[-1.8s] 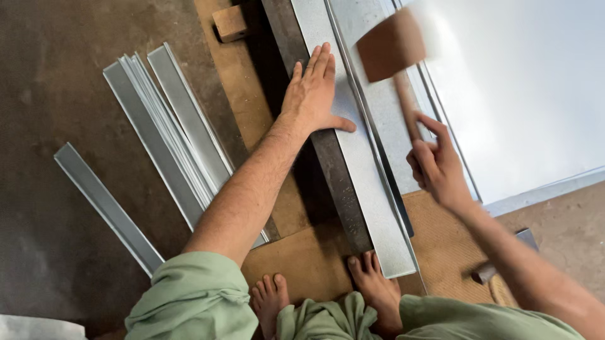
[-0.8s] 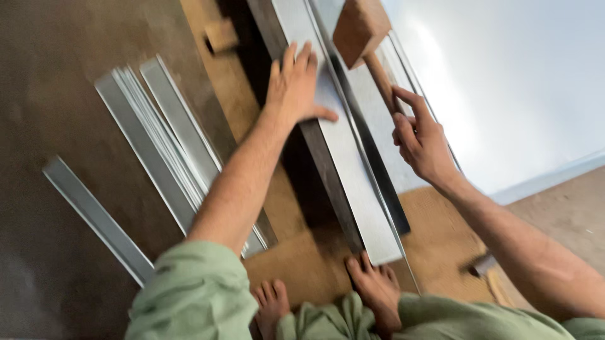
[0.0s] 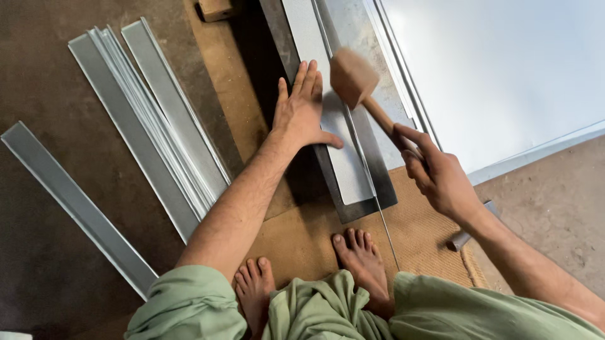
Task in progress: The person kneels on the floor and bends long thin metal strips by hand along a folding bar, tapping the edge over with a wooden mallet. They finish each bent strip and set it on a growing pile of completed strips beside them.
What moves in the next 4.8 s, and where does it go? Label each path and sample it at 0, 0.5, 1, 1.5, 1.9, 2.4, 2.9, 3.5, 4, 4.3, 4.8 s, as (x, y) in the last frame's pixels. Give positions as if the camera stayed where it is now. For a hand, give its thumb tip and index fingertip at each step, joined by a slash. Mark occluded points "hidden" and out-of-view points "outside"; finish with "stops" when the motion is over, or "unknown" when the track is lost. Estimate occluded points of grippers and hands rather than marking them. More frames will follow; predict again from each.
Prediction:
long galvanized metal strip: (325, 85) (327, 85) (330, 88) (330, 89) (329, 82) (328, 78) (332, 76) (329, 78) (330, 90) (332, 96) (335, 95)
wooden mallet: (365, 96) (371, 130) (377, 146) (372, 90) (353, 50) (383, 29) (390, 26) (427, 93) (419, 146) (430, 172) (407, 121)
left hand: (338, 150)/(313, 73) (336, 144)/(316, 62) (338, 144)/(318, 60) (339, 144)/(313, 61) (338, 142)/(315, 59) (340, 140)/(314, 56) (341, 135)/(313, 54) (343, 141)/(329, 73) (346, 159)/(338, 82) (346, 159)/(336, 82) (351, 167)/(322, 91)
right hand: (416, 166)/(410, 136) (419, 196)/(412, 161) (414, 203)/(410, 168) (399, 156)/(397, 124) (388, 116)/(385, 86) (391, 59)/(391, 32) (403, 95)/(401, 72) (430, 168)/(432, 138) (435, 217)/(437, 189) (438, 231)/(441, 202) (430, 203)/(431, 174)

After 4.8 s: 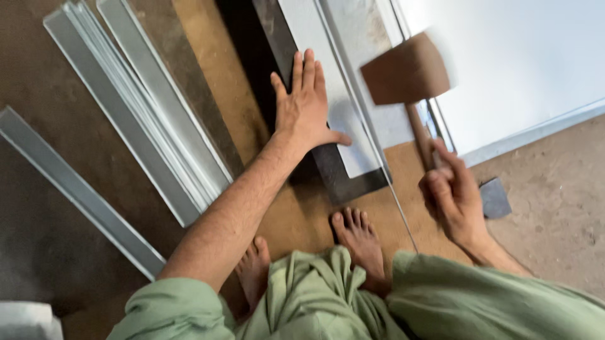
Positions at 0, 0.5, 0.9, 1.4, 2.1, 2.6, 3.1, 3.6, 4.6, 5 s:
long galvanized metal strip: (327, 68) (338, 94) (334, 78) (338, 91) (338, 119) (319, 122) (321, 124) (306, 88) (319, 67) (318, 75)
wooden mallet: (410, 94) (374, 79) (378, 36) outside (438, 65) (432, 97) stops
wide-blade steel chisel: (492, 200) (492, 200) (492, 200) (492, 200) (492, 200) (492, 200) (492, 200) (493, 199) (512, 126) (584, 111)
left hand: (346, 148)/(312, 64) (366, 182)/(336, 107) (339, 110)/(301, 28) (321, 76)/outside (302, 72)/(229, 28) outside outside (294, 63)/(270, 45) (305, 20)/outside (297, 19)/outside
right hand: (430, 186)/(432, 154) (417, 152)/(416, 120) (414, 120)/(414, 87) (396, 48)/(391, 13) (445, 116)/(448, 87) (423, 196)/(425, 201) (423, 199)/(423, 202) (444, 237)/(444, 215) (444, 116)/(430, 139) (485, 118)/(417, 139)

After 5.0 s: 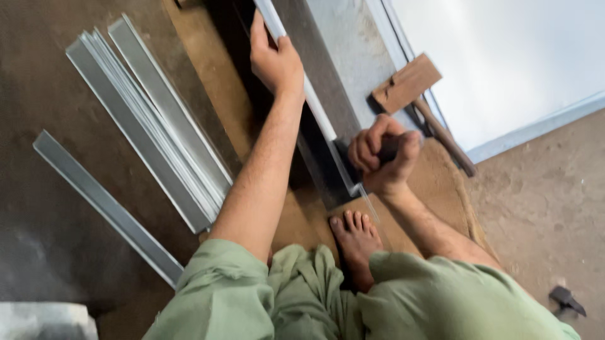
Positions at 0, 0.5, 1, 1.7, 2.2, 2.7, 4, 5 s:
long galvanized metal strip: (304, 85) (306, 97) (313, 98) (305, 87) (312, 112) (317, 117) (332, 135) (328, 120)
wide-blade steel chisel: (367, 159) (348, 166) (357, 120) (400, 126) (401, 141) (402, 94) (460, 111) outside
left hand: (280, 35)/(259, 7) (274, 35)/(265, 29) (291, 51)/(270, 27) (286, 53)/(265, 27) (304, 82)/(267, 62) (288, 67)/(269, 43) (296, 72)/(272, 48) (280, 28)/(259, 2)
right hand: (438, 126)/(385, 146) (438, 144)/(379, 151) (419, 88)/(368, 106) (412, 107)/(369, 123) (440, 137)/(391, 148) (408, 84)/(366, 103) (436, 159)/(393, 167) (363, 3)/(335, 37)

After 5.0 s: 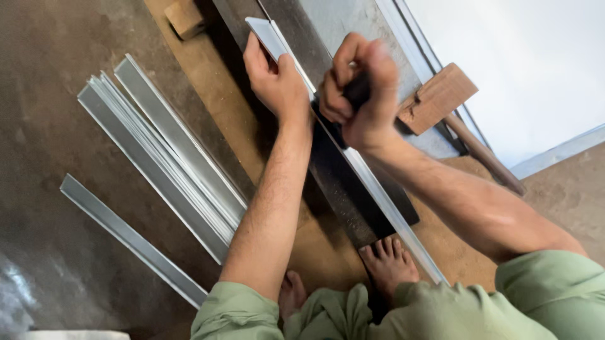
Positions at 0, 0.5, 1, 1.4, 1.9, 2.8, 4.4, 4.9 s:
long galvanized metal strip: (346, 151) (348, 150) (338, 133) (333, 128) (335, 126) (333, 124) hidden (326, 140)
wide-blade steel chisel: (346, 104) (349, 114) (351, 154) (309, 68) (279, 37) (268, 4) (327, 96) (349, 124)
left hand: (282, 54)/(256, 30) (284, 58)/(257, 33) outside outside outside outside unknown
right hand: (386, 48)/(349, 80) (391, 82)/(354, 103) (391, 149)/(359, 150) (356, 38)/(327, 68) outside/(295, 18) outside/(274, 6) (370, 66)/(335, 91) (398, 95)/(354, 118)

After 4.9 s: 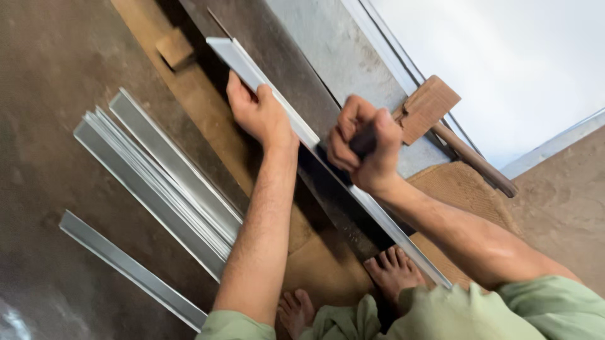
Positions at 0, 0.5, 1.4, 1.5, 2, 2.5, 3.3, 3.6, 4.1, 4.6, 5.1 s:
long galvanized metal strip: (326, 159) (329, 165) (316, 191) (324, 203) (323, 195) (341, 183) (346, 175) (346, 174) (345, 156) stops
wooden mallet: (435, 125) (435, 125) (435, 125) (435, 125) (435, 125) (435, 125) (513, 40) outside (326, 4) outside (310, 1)
wide-blade steel chisel: (352, 149) (385, 190) (505, 254) (512, 242) (503, 256) stops
left hand: (264, 87)/(238, 61) (299, 130)/(270, 104) (267, 149)/(228, 152) (275, 153)/(229, 160) (213, 101)/(198, 104) (249, 85)/(220, 81) (306, 119)/(262, 53) (308, 127)/(259, 55) (309, 120)/(262, 28) stops
right hand: (395, 121)/(354, 141) (421, 161)/(372, 172) (467, 252)/(466, 238) (454, 250)/(466, 239) (452, 265)/(455, 264) (466, 233)/(476, 236) (439, 101)/(442, 103) (359, 88)/(360, 82) (356, 62)/(356, 41) (348, 49)/(341, 22) (351, 58)/(344, 29)

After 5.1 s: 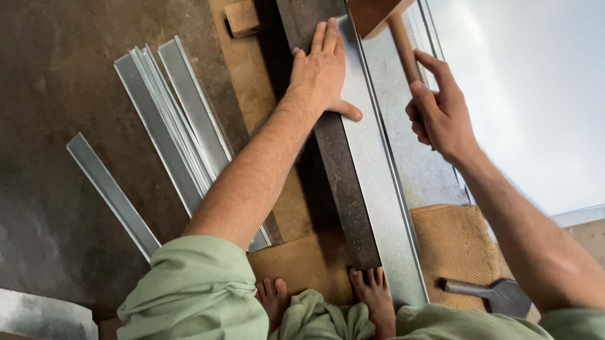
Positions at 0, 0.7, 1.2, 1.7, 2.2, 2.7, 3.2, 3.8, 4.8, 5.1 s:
long galvanized metal strip: (372, 165) (373, 164) (371, 162) (375, 170) (379, 178) (371, 159) (359, 127) (341, 130) (352, 130) (377, 133)
wooden mallet: (394, 21) (405, 46) (411, 75) (418, 136) (427, 172) (430, 183) (422, 206) (481, 231) (468, 223) (468, 223)
right hand: (417, 84)/(418, 56) (415, 103)/(415, 74) (430, 148)/(430, 118) (442, 210)/(444, 175) (452, 240)/(456, 203) (452, 252)/(456, 214) (452, 281)/(456, 243) (468, 295)/(483, 261) (411, 270)/(411, 256) (412, 261)/(407, 253)

